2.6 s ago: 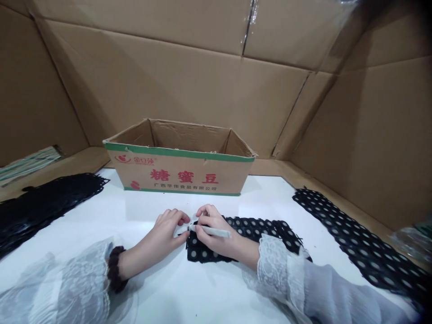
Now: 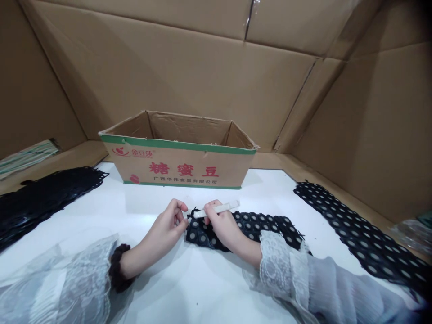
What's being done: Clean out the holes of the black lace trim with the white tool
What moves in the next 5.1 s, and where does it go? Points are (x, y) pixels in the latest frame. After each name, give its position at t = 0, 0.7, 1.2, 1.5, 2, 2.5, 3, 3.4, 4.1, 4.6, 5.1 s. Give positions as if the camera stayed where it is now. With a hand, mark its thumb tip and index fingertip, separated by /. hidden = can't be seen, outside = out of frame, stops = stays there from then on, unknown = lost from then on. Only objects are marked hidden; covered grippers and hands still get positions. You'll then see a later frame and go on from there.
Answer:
white pen-shaped tool: (216, 210) (214, 213) (215, 211) (219, 209) (213, 216) (222, 209) (212, 218) (216, 215) (213, 216) stops
left hand: (186, 219)/(186, 212) (185, 219)/(186, 213) (186, 218)/(186, 213) (185, 218)/(188, 207) (184, 217)/(185, 206) (180, 224)/(184, 216) (181, 212)/(181, 210) (177, 210)/(180, 209) (179, 221)/(185, 223) (183, 225)/(185, 231) (182, 221)/(182, 230)
right hand: (207, 203)/(209, 217) (203, 210)/(205, 222) (206, 204)/(206, 217) (212, 199)/(209, 209) (202, 212)/(205, 226) (210, 202)/(210, 213) (201, 217)/(202, 227) (204, 210)/(205, 221) (203, 217)/(205, 229) (203, 215)/(206, 227) (200, 215)/(204, 230)

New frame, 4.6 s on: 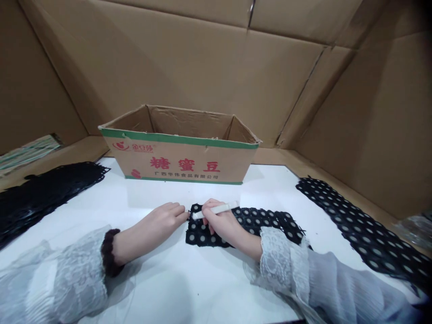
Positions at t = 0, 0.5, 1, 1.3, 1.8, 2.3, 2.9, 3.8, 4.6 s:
left hand: (184, 220)/(186, 226) (183, 216)/(184, 224) (178, 219)/(178, 222) stops
right hand: (205, 210)/(207, 222) (202, 210)/(205, 224) (207, 200)/(205, 214) (199, 208)/(200, 223) (201, 205)/(201, 221) (203, 207)/(203, 221) (202, 209)/(205, 227) stops

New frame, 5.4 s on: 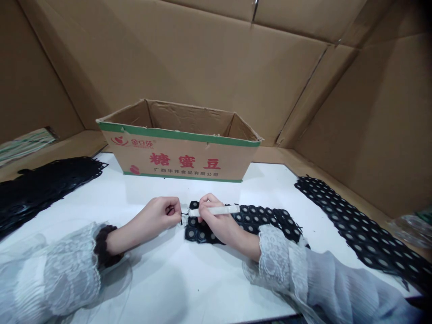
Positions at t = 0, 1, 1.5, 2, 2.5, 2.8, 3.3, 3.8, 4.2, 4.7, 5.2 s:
white pen-shaped tool: (213, 211) (212, 212) (206, 221) (215, 211) (219, 210) (245, 197) (235, 204) (223, 206) (219, 211) (223, 200) (223, 202)
left hand: (177, 215)/(175, 219) (178, 216)/(175, 219) (181, 223)/(177, 227) (158, 194)/(157, 199) (68, 157)/(67, 159) (75, 155)/(70, 137) (198, 203)/(195, 207) (196, 202)/(195, 200) (196, 202)/(186, 201) (197, 195)/(188, 192) (196, 205)/(199, 191)
right hand: (201, 207)/(203, 223) (200, 208)/(202, 223) (192, 214)/(194, 221) (201, 205)/(206, 219) (206, 201)/(209, 215) (232, 187)/(228, 200) (221, 196)/(219, 209) (211, 201)/(210, 214) (205, 204)/(211, 213) (212, 199)/(217, 211) (212, 201)/(216, 212)

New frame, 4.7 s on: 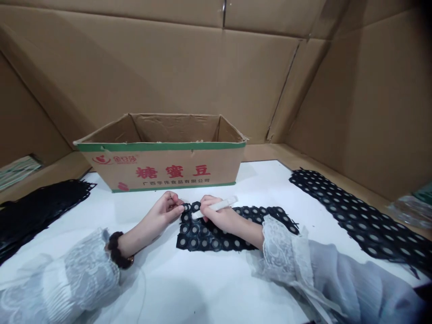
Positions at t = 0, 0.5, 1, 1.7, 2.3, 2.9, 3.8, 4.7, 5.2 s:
white pen-shaped tool: (215, 207) (215, 208) (216, 205) (231, 197) (208, 209) (208, 211) (206, 212) (208, 218) (207, 216)
left hand: (187, 206)/(178, 203) (188, 215)/(190, 200) (186, 214)/(186, 199) (185, 209)/(180, 195) (183, 217)/(183, 201) (182, 217)/(182, 200) (178, 222)/(182, 214) (177, 226)/(182, 225) (177, 227)/(182, 226)
right hand: (204, 207)/(210, 220) (204, 209)/(209, 220) (204, 205)/(208, 219) (215, 191)/(210, 202) (198, 208)/(200, 219) (194, 210)/(198, 223) (188, 214)/(197, 215) (195, 223)/(200, 222) (190, 216)/(198, 217)

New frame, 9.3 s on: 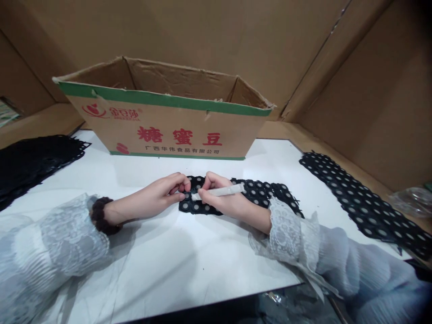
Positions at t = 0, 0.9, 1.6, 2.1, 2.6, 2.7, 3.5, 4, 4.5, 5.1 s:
left hand: (185, 194)/(188, 193) (185, 194)/(188, 193) (185, 195)/(188, 193) (189, 203)/(187, 194) (186, 201)/(186, 201) (186, 201)/(187, 201) (191, 198)/(185, 197) (185, 198)/(185, 197) (174, 193)/(181, 195) (184, 199)/(184, 196)

